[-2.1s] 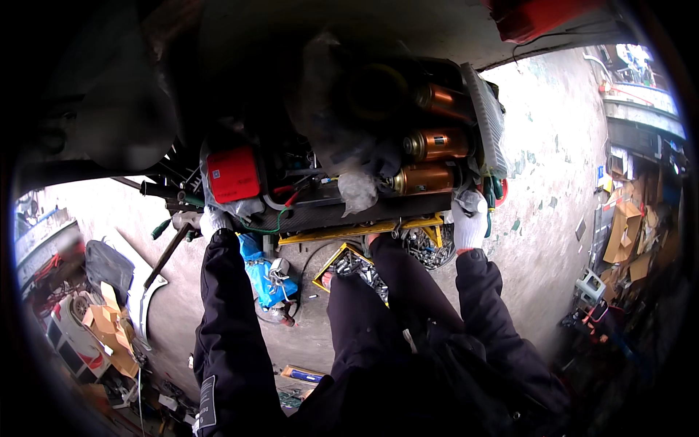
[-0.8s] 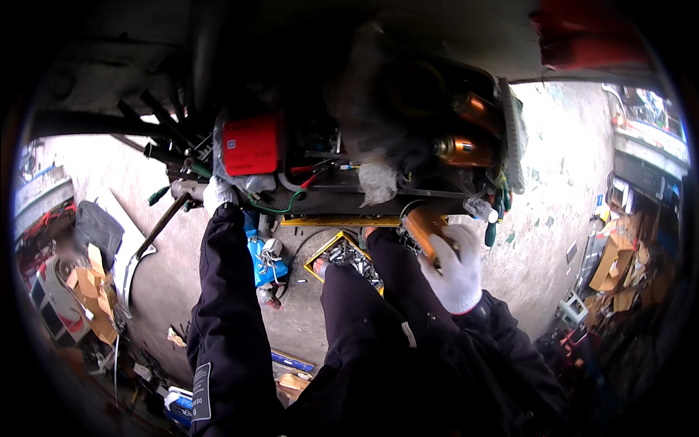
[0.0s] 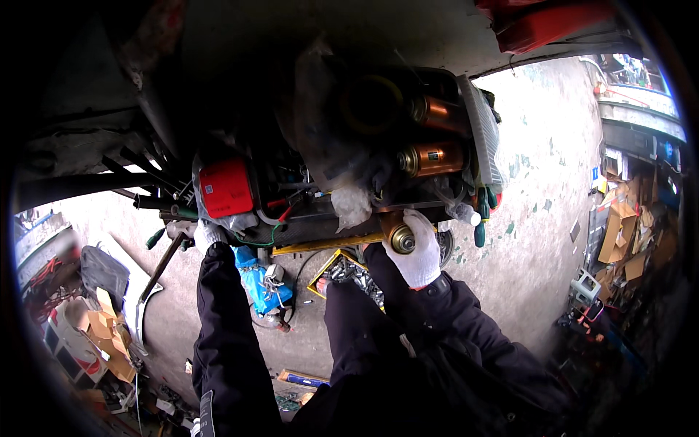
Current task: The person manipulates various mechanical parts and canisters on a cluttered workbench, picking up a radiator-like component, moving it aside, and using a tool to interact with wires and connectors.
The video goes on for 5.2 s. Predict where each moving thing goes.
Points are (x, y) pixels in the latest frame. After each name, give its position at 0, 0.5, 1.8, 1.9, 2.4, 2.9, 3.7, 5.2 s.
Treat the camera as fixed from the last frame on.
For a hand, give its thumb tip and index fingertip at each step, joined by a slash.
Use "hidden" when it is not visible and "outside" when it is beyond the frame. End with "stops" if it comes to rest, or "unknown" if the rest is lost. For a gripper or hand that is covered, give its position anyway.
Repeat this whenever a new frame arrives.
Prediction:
copper spray can: (433, 158) (433, 158) (434, 233) (430, 227) stops
copper spray can: (439, 113) (439, 113) (439, 113) (439, 113) (439, 113) (393, 161) (327, 234) (334, 242)
left hand: (207, 216)/(207, 221) (208, 217)/(207, 219) (204, 215)/(202, 219) (202, 216)/(199, 219) (206, 215)/(206, 219) (210, 216)/(211, 219) (212, 215)/(213, 220) (193, 226)/(191, 229)
right hand: (389, 239)/(405, 216) (389, 241)/(415, 205) (428, 246)/(440, 221) (425, 238)/(434, 210) (453, 184)/(453, 147) (417, 105)/(417, 89) (326, 252)/(315, 236) (322, 310)/(312, 297)

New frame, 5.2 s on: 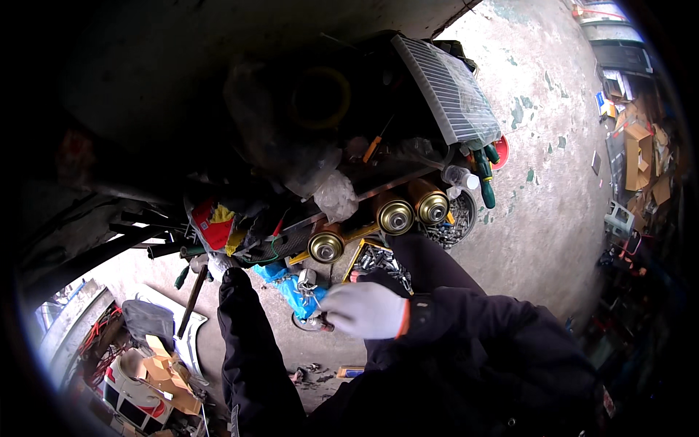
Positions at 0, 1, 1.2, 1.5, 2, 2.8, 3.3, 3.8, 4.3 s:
large yellow tape roll: (320, 98) (320, 98) (320, 98) (320, 98) (274, 112) (230, 189) (211, 200) (195, 210) (195, 210)
clear plastic bag with blue-labelled item: (268, 137) (268, 137) (268, 137) (268, 137) (218, 130) (207, 159) (201, 177) (218, 157) (208, 166)
small orange screwdriver: (372, 147) (372, 147) (372, 147) (372, 147) (372, 147) hidden hidden (336, 157) (313, 178)
left hand: (213, 258)/(212, 262) (206, 257)/(206, 256) (198, 266)/(196, 266) (229, 280)/(216, 274) (306, 140)/(287, 135) (298, 190)/(309, 160) (227, 212)/(220, 208) (245, 205)/(233, 203) (233, 212)/(230, 203)
right hand: (330, 313)/(318, 303) (394, 210)/(398, 208) (392, 205)/(396, 200) (388, 195)/(397, 186) (438, 221)/(444, 214) (377, 156)/(361, 125) (370, 156)/(362, 144) (349, 161)/(346, 145) (242, 232)/(244, 215)

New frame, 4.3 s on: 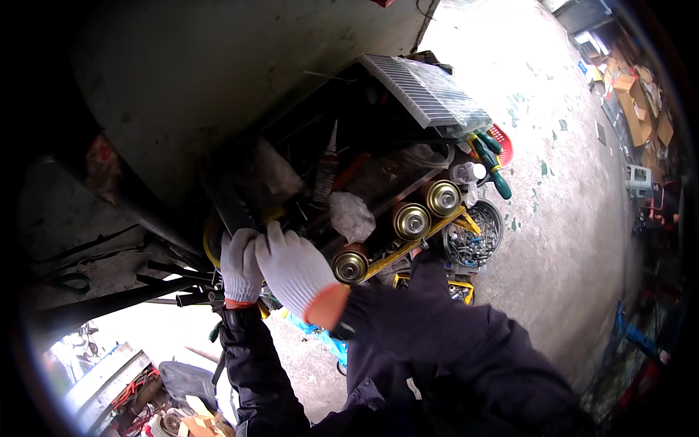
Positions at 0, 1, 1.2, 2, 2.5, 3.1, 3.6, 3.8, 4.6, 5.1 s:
clear plastic bag with blue-labelled item: (232, 204) (241, 199) (237, 197) (253, 211) stops
small orange screwdriver: (333, 202) (297, 250) stops
dark T-handle wrench: hidden hidden hidden hidden hidden (197, 289) (208, 400) (235, 378) (253, 305) (255, 301)
left hand: (259, 244)/(256, 236) (269, 240)/(264, 231) (272, 241)/(263, 228) (272, 236)/(247, 209) (266, 227)/(224, 198) (157, 325)/(153, 327) (209, 420)/(206, 430) (234, 397)/(231, 408) (256, 314)/(253, 315) (261, 292)/(252, 296)
right hand: (270, 261)/(270, 244) (355, 135)/(351, 125) (349, 148)/(343, 134) (368, 138)/(339, 112) (354, 155)/(309, 127) (340, 159)/(305, 135) (387, 143)/(359, 113) (391, 143)/(364, 113) (390, 152)/(365, 127) (382, 177)/(355, 159)

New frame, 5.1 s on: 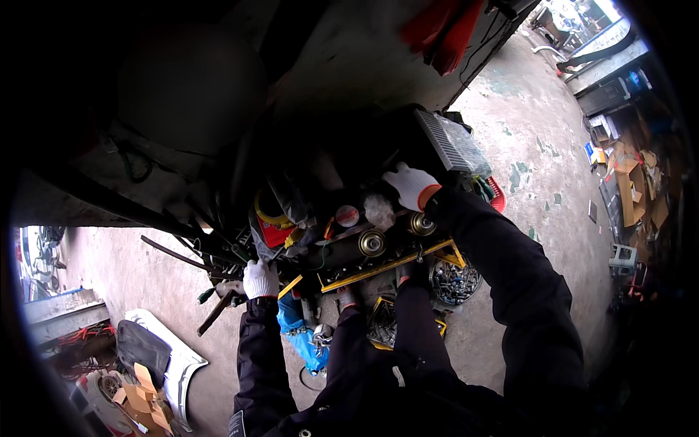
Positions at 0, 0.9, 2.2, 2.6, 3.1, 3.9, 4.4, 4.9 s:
silver T-handle wrench: hidden hidden (389, 146) (351, 136) (329, 167) (288, 311) (278, 302) (282, 266)
left hand: (274, 265)/(263, 267) (371, 201)/(370, 194) (389, 147)/(377, 150) (374, 124)/(354, 143) (287, 249)/(302, 247) (267, 314)/(283, 310) (269, 289)/(280, 284) (258, 282)/(267, 277)
right hand: (404, 194)/(388, 175) (423, 300)/(419, 297) (434, 295)/(432, 289) (426, 294)/(425, 287) (416, 288)/(413, 281) (310, 326)/(305, 314) (283, 301)/(287, 296) (320, 311)/(316, 303)

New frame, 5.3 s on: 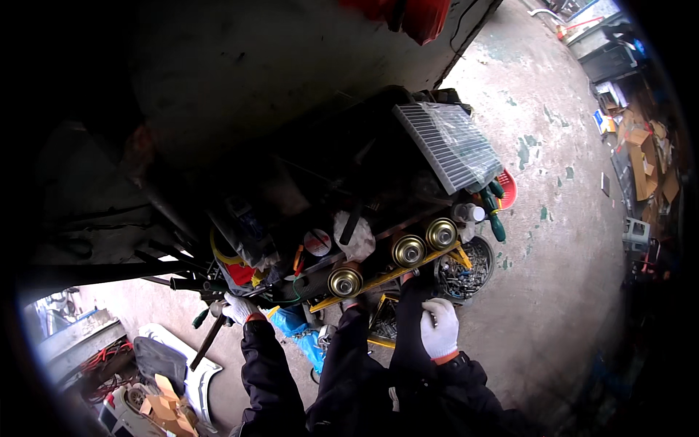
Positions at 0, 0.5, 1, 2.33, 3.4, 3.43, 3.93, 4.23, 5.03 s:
pleated air filter in plastic wrap: (449, 145) (449, 145) (449, 145) (449, 145) (449, 145) (449, 145) (449, 145) (451, 125) (521, 131)
left hand: (223, 290)/(229, 293) (216, 295)/(220, 295) (224, 292)/(228, 289) (224, 298)/(229, 293) (222, 297)/(220, 295) (224, 293)/(223, 291) (221, 297)/(220, 294) (221, 294)/(221, 293) (212, 291)/(214, 291)
right hand: (425, 313)/(424, 306) (376, 311)/(375, 307) (367, 315)/(367, 311) (370, 131)/(358, 126) (384, 147)/(377, 141) (385, 160)/(378, 154) (393, 227)/(383, 216) (442, 172)/(450, 128) (560, 165)/(564, 144)

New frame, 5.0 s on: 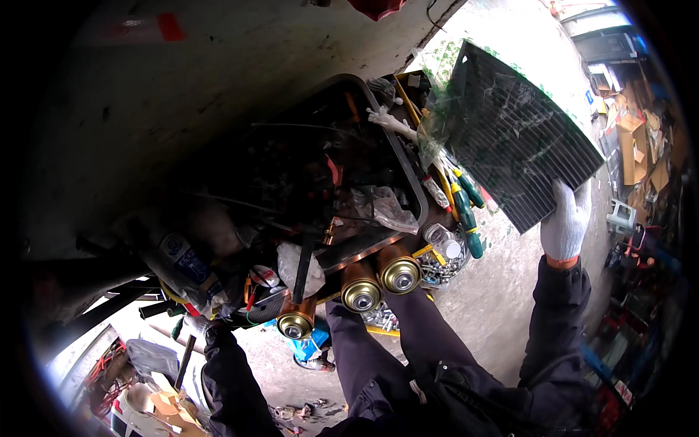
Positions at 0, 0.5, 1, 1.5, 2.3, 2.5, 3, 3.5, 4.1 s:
pleated air filter in plastic wrap: (513, 137) (501, 132) (237, 236) (225, 252) stops
small dark metal part: hidden hidden hidden hidden (369, 151) (369, 165) (381, 179) (473, 266) (495, 330)
left hand: (184, 305)/(186, 302) (184, 305)/(188, 300) (185, 303)/(190, 297) (185, 306)/(191, 295) (187, 310)/(192, 294) (186, 308)/(192, 296) (189, 305)/(194, 292) (190, 335)/(186, 331) (331, 238)/(332, 205)
right hand: (558, 185)/(566, 157) (557, 169)/(547, 150) (292, 220)/(287, 212) (382, 154)/(382, 153) (374, 142)/(360, 122) (372, 151)/(357, 133) (401, 175)/(380, 155) (468, 256)/(459, 248) (489, 322)/(484, 315)

